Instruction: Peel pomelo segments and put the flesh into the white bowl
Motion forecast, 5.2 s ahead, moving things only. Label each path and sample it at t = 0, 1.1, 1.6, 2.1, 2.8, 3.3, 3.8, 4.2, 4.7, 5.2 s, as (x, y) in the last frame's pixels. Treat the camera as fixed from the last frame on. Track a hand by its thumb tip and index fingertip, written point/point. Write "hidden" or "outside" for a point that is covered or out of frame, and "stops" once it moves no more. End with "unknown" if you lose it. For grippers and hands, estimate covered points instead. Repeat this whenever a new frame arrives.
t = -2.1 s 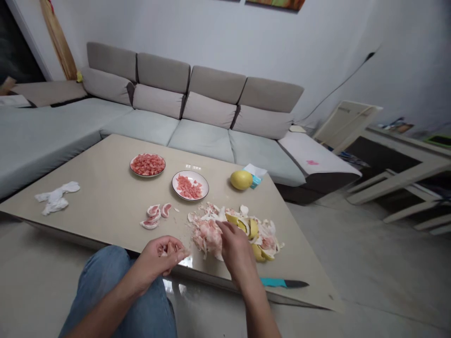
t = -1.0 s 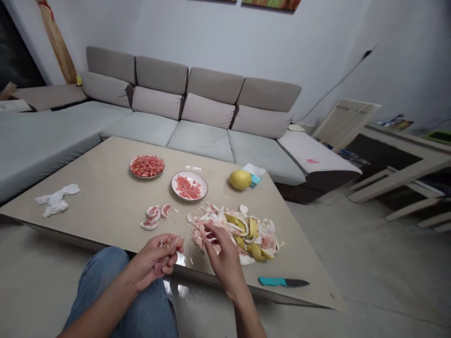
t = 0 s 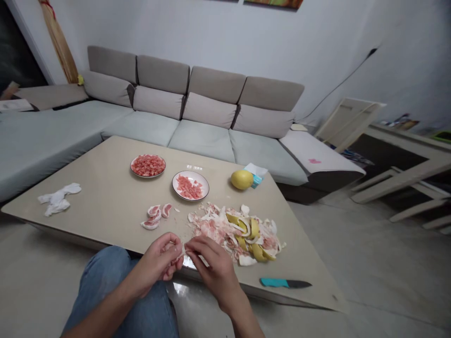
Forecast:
pink pomelo segment: (180, 251) (179, 246) (178, 226) (166, 206) (174, 211) (173, 210) (172, 211) (169, 207) (171, 210) (174, 215)
left hand: (186, 242)/(180, 250) (183, 240)/(181, 247) (181, 226)/(180, 229) (167, 199)/(170, 202) (173, 208)/(178, 206) (175, 209)/(177, 208) (174, 209)/(174, 209) (169, 206)/(171, 202) (173, 211)/(172, 211) (178, 218)/(176, 215)
right hand: (192, 252)/(185, 249) (185, 245)/(182, 246) (185, 227)/(181, 229) (190, 190)/(190, 190) (174, 213)/(172, 206) (181, 209)/(178, 212) (180, 210)/(176, 214) (189, 213)/(189, 217) (199, 221)/(197, 218) (176, 219)/(177, 215)

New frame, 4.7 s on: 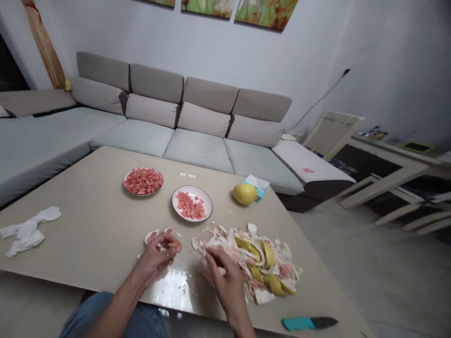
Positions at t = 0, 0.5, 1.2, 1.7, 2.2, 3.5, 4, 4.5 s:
pink pomelo segment: (175, 246) (179, 253) (183, 257) (182, 258) (184, 256) (184, 264) (185, 264) (179, 257)
left hand: (179, 248)/(176, 246) (184, 257)/(181, 252) (184, 258)/(182, 255) (183, 258)/(182, 252) (184, 258)/(186, 256) (183, 263)/(187, 264) (184, 262)/(188, 263) (187, 262)/(187, 258)
right hand: (209, 256)/(205, 250) (183, 260)/(182, 252) (182, 261)/(184, 257) (182, 257)/(183, 257) (190, 260)/(190, 251) (188, 263)/(184, 265) (189, 264)/(184, 264) (201, 255)/(197, 262)

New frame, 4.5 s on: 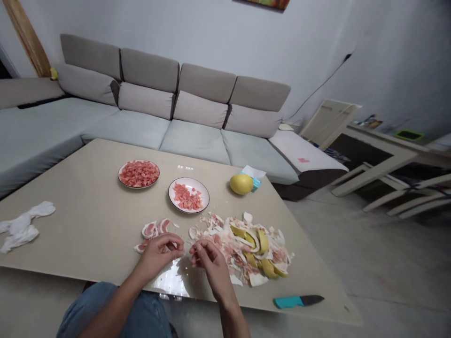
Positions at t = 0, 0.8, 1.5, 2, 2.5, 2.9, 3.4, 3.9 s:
left hand: (184, 251)/(183, 247) (173, 235)/(178, 231) (182, 246)/(179, 244) (182, 252)/(182, 244) (181, 251)/(182, 245) (185, 252)/(182, 250) (186, 251)/(183, 246) (186, 249)/(184, 247)
right hand: (198, 245)/(194, 251) (213, 237)/(211, 242) (179, 252)/(179, 248) (184, 248)/(182, 246) (182, 251)/(182, 247) (182, 255)/(182, 250) stops

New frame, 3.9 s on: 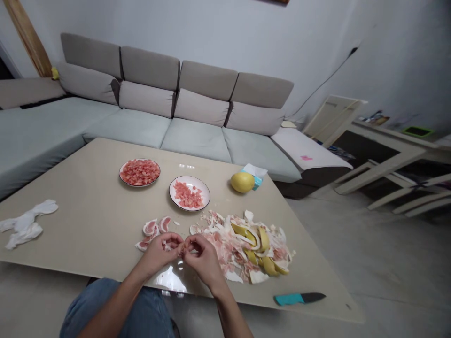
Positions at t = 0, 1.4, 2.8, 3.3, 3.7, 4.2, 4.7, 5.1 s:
pink pomelo segment: (182, 247) (181, 245) (176, 246) (173, 242) (168, 235) (176, 241) stops
left hand: (187, 247)/(185, 244) (184, 240)/(183, 237) (184, 243)/(183, 240) (177, 236)/(177, 235) (173, 231)/(173, 227) (182, 237)/(180, 233) (177, 238)/(179, 232) (177, 241)/(177, 231)
right hand: (184, 251)/(184, 248) (185, 244)/(185, 243) (194, 238)/(194, 235) (196, 216)/(193, 215) (185, 228)/(183, 224) (183, 242)/(178, 243) (196, 238)/(195, 244) (212, 247)/(208, 244)

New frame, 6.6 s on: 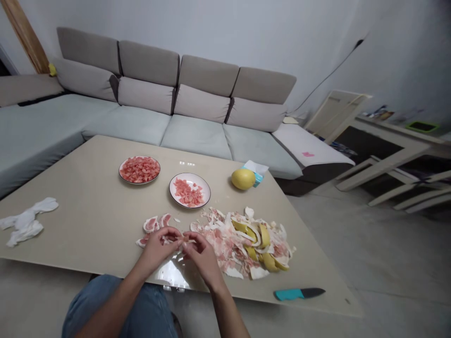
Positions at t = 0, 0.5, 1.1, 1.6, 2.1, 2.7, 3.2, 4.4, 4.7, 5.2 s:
pink pomelo segment: (183, 241) (184, 242) (180, 241) (179, 242) (168, 237) (174, 239) (173, 241) (173, 245) (176, 240) (166, 237)
left hand: (184, 241)/(181, 238) (185, 241)/(183, 236) (184, 239)/(184, 238) (183, 239)/(184, 239) (176, 231)/(176, 229) (180, 234)/(177, 234) (182, 239)/(181, 238) (184, 240)/(183, 239) (182, 237)/(181, 236) (166, 217)/(171, 219)
right hand: (184, 243)/(184, 237) (188, 240)/(186, 236) (185, 240)/(184, 239) (190, 243)/(188, 238) (190, 217)/(186, 211) (182, 236)/(179, 238) (207, 232)/(201, 228) (189, 250)/(188, 234) (183, 243)/(180, 241) (199, 187)/(197, 185)

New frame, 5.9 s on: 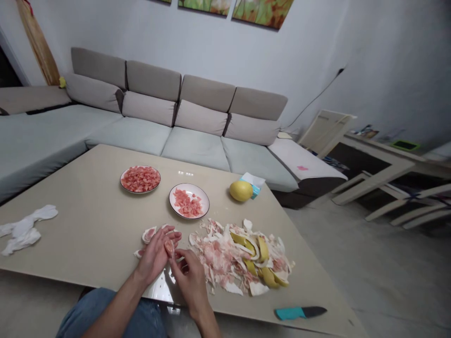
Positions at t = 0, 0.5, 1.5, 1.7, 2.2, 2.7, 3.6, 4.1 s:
pink pomelo segment: (170, 248) (181, 247) (183, 255) (184, 255) (183, 258) (182, 261) (180, 255) (180, 251)
left hand: (164, 228)/(174, 227) (181, 246)/(185, 237) (183, 249)/(182, 260) (181, 248)/(188, 247) (186, 254)/(187, 244) (184, 257)/(188, 252) (180, 251)/(186, 248) (181, 247)/(187, 244)
right hand: (173, 259)/(173, 254) (188, 253)/(184, 247) (192, 257)/(190, 259) (191, 255)/(188, 259) (187, 255)/(187, 264) (203, 254)/(203, 259) (193, 253)/(187, 256) (194, 248)/(188, 248)

